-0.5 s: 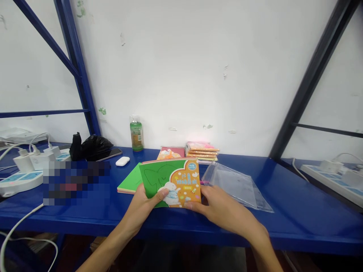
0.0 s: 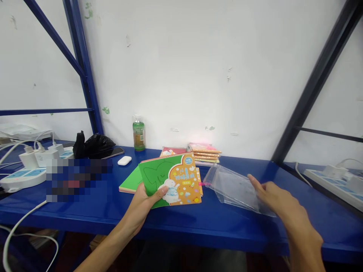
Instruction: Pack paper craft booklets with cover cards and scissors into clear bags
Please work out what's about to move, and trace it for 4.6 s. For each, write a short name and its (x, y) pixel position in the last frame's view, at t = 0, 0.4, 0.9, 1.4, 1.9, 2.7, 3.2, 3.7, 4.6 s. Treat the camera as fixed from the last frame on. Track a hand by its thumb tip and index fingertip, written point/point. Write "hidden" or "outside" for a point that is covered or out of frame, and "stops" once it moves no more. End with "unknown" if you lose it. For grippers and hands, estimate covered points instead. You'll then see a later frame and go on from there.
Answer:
clear plastic bag: (234, 187) (231, 188) (230, 186) (220, 194) (225, 186) (222, 188) (226, 190) (222, 182) (209, 182)
left hand: (169, 184)/(166, 173) (169, 183)/(164, 171) (168, 185)/(165, 173) (167, 183)/(162, 171) (167, 183)/(163, 172) (165, 182)/(160, 170) (163, 179)/(159, 169) (165, 182)/(161, 170) (168, 187)/(167, 179)
right hand: (248, 177)/(257, 191) (249, 184)/(254, 192) (245, 178)/(243, 183) (228, 178)/(233, 185) (237, 174)/(242, 177) (239, 171)/(240, 178) (247, 175)/(239, 171) (242, 166)/(237, 164) (229, 168)/(224, 169)

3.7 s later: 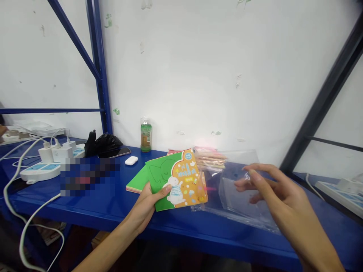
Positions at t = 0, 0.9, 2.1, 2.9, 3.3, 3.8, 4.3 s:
green paper booklet with orange cover card: (176, 181) (179, 187) (178, 179) (160, 184) (169, 190) (173, 190) (178, 193)
clear plastic bag: (231, 187) (218, 187) (184, 195) (161, 193) (169, 196) (173, 197) (178, 198)
small pink scissors: (210, 189) (210, 189) (210, 189) (210, 189) (207, 190) (217, 167) (197, 179)
left hand: (172, 184)/(168, 172) (175, 189)/(174, 181) (174, 189)/(172, 187) (151, 169)/(149, 164) (161, 175)/(160, 168) (166, 177)/(164, 170) (175, 186)/(171, 175)
right hand: (252, 173)/(246, 171) (238, 174)/(232, 175) (195, 190)/(189, 182) (210, 172)/(204, 170) (206, 188)/(210, 190) (221, 173)/(222, 176) (205, 181)/(202, 181)

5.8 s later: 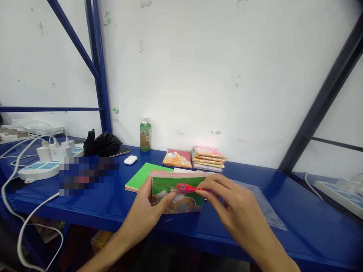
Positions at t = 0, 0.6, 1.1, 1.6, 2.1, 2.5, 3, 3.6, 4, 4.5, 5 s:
green paper booklet with orange cover card: (178, 193) (180, 193) (182, 192) (184, 190) (184, 190) (184, 191) (184, 191) (184, 191) (184, 192) (182, 194) (183, 198)
clear plastic bag: (178, 196) (180, 196) (182, 194) (184, 191) (184, 191) (185, 191) (185, 191) (184, 191) (186, 192) (183, 194) (183, 198)
small pink scissors: (191, 189) (195, 189) (199, 186) (194, 192) (189, 194) (186, 197) (190, 199) (191, 202) (191, 202) (190, 205) (190, 211)
left hand: (178, 188)/(171, 176) (177, 190)/(173, 179) (178, 187)/(175, 183) (179, 187)/(176, 187) (179, 188)/(176, 188) (180, 189)/(177, 186) (178, 189)/(176, 186) (177, 189)/(175, 183) (177, 189)/(174, 188) (171, 186)/(169, 176) (160, 183)/(159, 179)
right hand: (202, 191)/(197, 193) (206, 192)/(198, 196) (208, 192)/(198, 188) (207, 192)/(199, 194) (198, 198)/(194, 197) (195, 195)/(192, 199) (199, 193)/(196, 195) (207, 188)/(203, 187) (213, 180)/(216, 163) (214, 185)/(209, 179) (218, 190)/(213, 190)

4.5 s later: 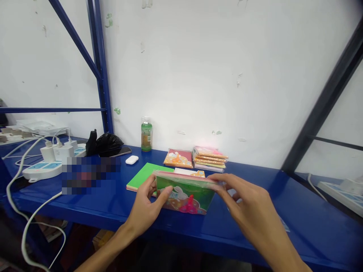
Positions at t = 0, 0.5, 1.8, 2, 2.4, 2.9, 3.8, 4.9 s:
green paper booklet with orange cover card: (183, 193) (183, 198) (183, 202) stops
clear plastic bag: (184, 193) (183, 197) (183, 200) stops
small pink scissors: (191, 205) (191, 211) (191, 215) stops
left hand: (171, 186)/(170, 176) (160, 182)/(160, 178) (160, 184)/(156, 190) (159, 182)/(155, 191) (162, 183)/(156, 192) (160, 182)/(155, 194) (164, 181)/(166, 174) (163, 188)/(166, 178)
right hand: (215, 185)/(209, 179) (218, 190)/(213, 190) (210, 191)/(218, 197) (208, 192)/(219, 199) (207, 192)/(221, 200) (204, 189)/(218, 198) (207, 191)/(203, 182) (207, 196)/(200, 183)

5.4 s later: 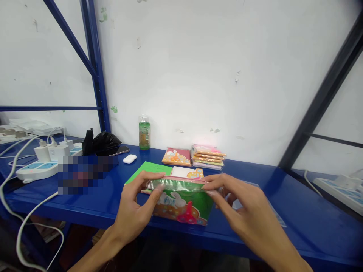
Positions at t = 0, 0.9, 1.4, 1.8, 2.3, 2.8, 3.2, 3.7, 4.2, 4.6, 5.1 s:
right hand: (212, 191)/(205, 191) (212, 188)/(201, 187) (212, 187)/(202, 185) (210, 187)/(201, 186) (208, 184)/(200, 184) (207, 184)/(201, 186) (204, 184)/(199, 187) (206, 183)/(200, 188) (204, 182)/(201, 188) (204, 183)/(202, 190) (200, 187)/(202, 182)

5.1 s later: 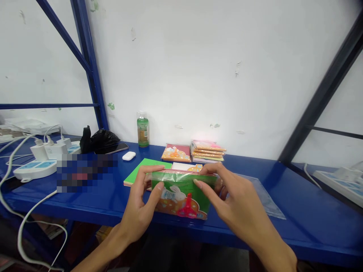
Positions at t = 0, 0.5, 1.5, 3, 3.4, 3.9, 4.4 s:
left hand: (162, 180)/(162, 170) (156, 179)/(162, 171) (149, 174)/(161, 174) (160, 177)/(164, 172) (162, 178)/(163, 172) stops

